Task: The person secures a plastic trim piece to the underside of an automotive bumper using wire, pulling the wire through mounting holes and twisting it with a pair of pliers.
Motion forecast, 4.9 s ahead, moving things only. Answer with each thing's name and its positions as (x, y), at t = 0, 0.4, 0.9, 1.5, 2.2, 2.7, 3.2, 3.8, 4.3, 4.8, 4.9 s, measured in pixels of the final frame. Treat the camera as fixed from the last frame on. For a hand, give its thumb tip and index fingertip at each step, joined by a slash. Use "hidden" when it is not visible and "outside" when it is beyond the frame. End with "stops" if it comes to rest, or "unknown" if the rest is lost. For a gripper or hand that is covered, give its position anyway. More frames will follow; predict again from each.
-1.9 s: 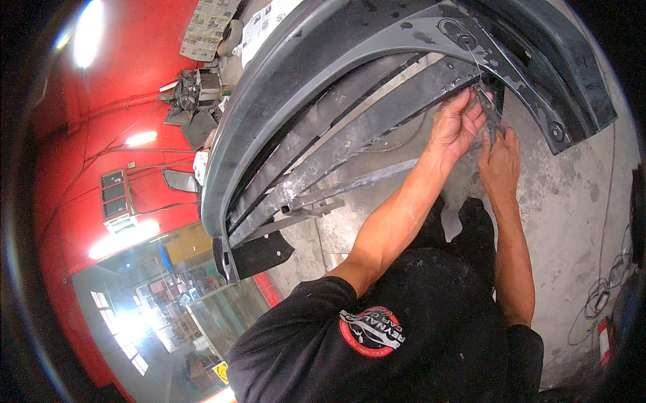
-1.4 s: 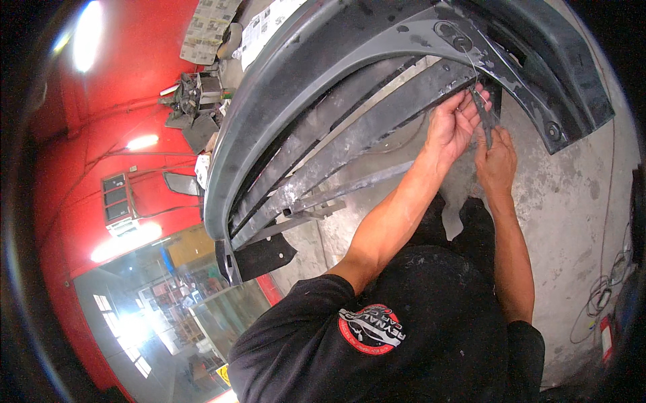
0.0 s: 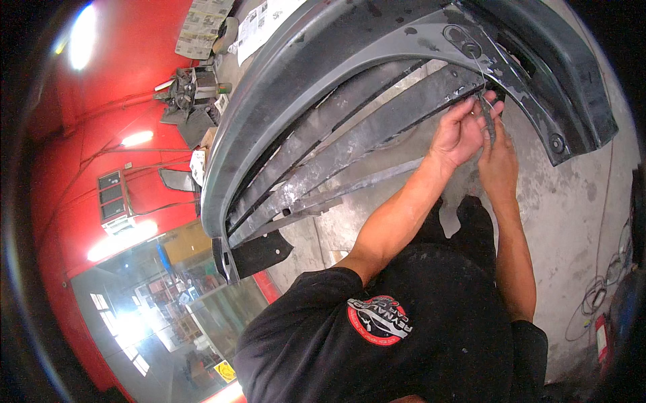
thin silver tie wire: (479, 95) (482, 94) (483, 93) (485, 94) (478, 92) (478, 92) (474, 92) (467, 92) (471, 97) (468, 99) (466, 98)
left hand: (469, 101)/(483, 90) (491, 122)/(504, 122) (505, 148)/(504, 143) (514, 136)/(514, 154) (505, 123)/(502, 144) (506, 123)/(514, 131) (509, 137)/(509, 145) (500, 133)/(506, 153) (492, 127)/(491, 143) (495, 121)/(498, 132) (501, 133)/(501, 134)
right hand: (486, 133)/(497, 118) (480, 142)/(488, 124) (482, 148)/(490, 119) (483, 160)/(489, 133) (482, 153)/(481, 149) (496, 149)/(498, 134) (476, 151)/(483, 137) (471, 154)/(485, 128) (479, 164)/(480, 164) (485, 144)/(499, 126) (484, 140)/(493, 130)

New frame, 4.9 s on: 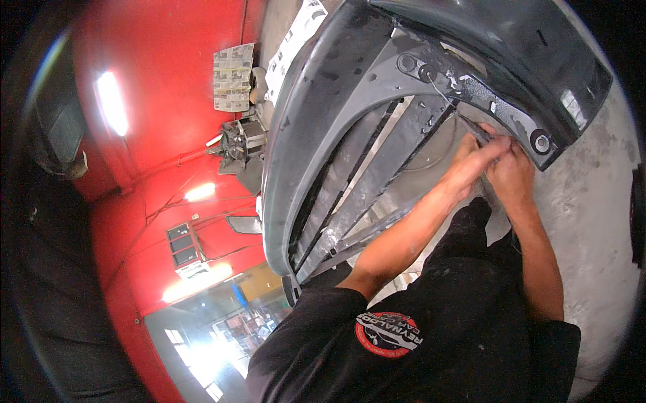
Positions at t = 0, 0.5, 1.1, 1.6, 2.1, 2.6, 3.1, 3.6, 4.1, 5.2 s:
dark metal pliers: (479, 135) (482, 143) (487, 149) (485, 150) (493, 141) (486, 140) (479, 143) (467, 145) (468, 146) (464, 139)
thin silver tie wire: (456, 114) (457, 137) (451, 124) (454, 119) (458, 118) (458, 125) (488, 182) (474, 181) (474, 192) (470, 155)
left hand: (498, 139)/(501, 138) (478, 167)/(468, 146) (435, 130)/(441, 120) (439, 118)/(440, 114) (450, 118)/(446, 114) (446, 121)/(449, 119) (468, 167)/(488, 128) (461, 137)/(476, 139) (459, 128)/(462, 124) (481, 119)/(484, 150)
right hand: (488, 151)/(495, 135) (482, 164)/(481, 161) (497, 165)/(496, 145) (489, 164)/(489, 153) (499, 155)/(502, 138) (477, 150)/(499, 148) (474, 165)/(479, 146) (461, 171)/(461, 155) (465, 159)/(470, 160) (468, 178)/(467, 140)

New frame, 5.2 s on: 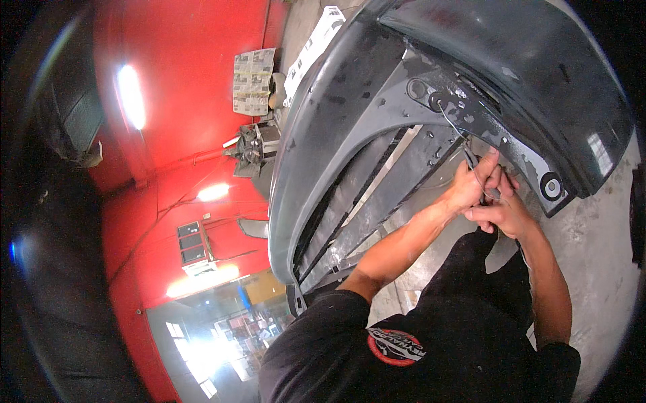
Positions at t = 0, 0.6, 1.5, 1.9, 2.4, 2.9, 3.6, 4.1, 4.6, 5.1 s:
dark metal pliers: (475, 169) (492, 177) (483, 174) (484, 172) (481, 177) (486, 173) (502, 154) (517, 200) (522, 198) (537, 193)
thin silver tie wire: (480, 186) (493, 183) (507, 179) (505, 180) (508, 189) (517, 224) (507, 186) hidden hidden hidden
left hand: (495, 150)/(496, 183) (496, 153)/(501, 169) (496, 186)/(503, 180) (498, 180)/(499, 166) (500, 187)/(512, 169) (498, 175)/(508, 158) (501, 148)/(500, 142) (483, 189)/(460, 153) (460, 135)/(455, 106) (397, 143)/(376, 128)
right hand: (476, 210)/(479, 170) (497, 205)/(512, 171) (485, 213)/(482, 205) (485, 214)/(481, 214) (487, 210)/(477, 210) (560, 223)/(563, 217) (490, 200)/(516, 178) (506, 215)/(528, 189) (518, 203)/(527, 189) (526, 202)/(526, 199)

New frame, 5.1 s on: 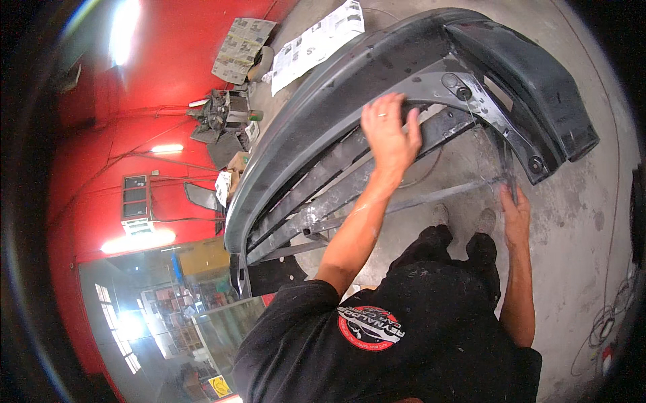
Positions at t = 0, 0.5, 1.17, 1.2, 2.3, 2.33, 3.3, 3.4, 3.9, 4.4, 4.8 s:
dark metal pliers: (512, 183) (507, 205) (502, 236) (502, 236) (531, 230) (532, 225) (508, 181) (503, 177) (490, 158) (492, 159) (497, 159)
thin silver tie wire: hidden hidden (480, 186) (480, 188) (487, 175) (490, 179) (475, 171) (475, 166) (471, 162) (476, 165) (471, 172)
left hand: (414, 116)/(402, 98) (351, 133)/(348, 119) (493, 216)/(506, 219) (494, 222)/(507, 225) (480, 149)/(484, 151) (482, 150)/(489, 154) (476, 163)/(482, 167) (476, 163)/(481, 167) (479, 160)/(485, 163) (477, 163)/(478, 161) (501, 166)/(496, 170)
right hand: (503, 187)/(502, 188) (504, 212)/(502, 221) (515, 251)/(493, 262) (512, 252)/(489, 262) (529, 245)/(527, 232) (531, 242)/(529, 229) (501, 183)/(512, 182) (497, 178)/(509, 178) (487, 171)/(503, 164) (486, 177)/(501, 173) (494, 175)/(501, 173)

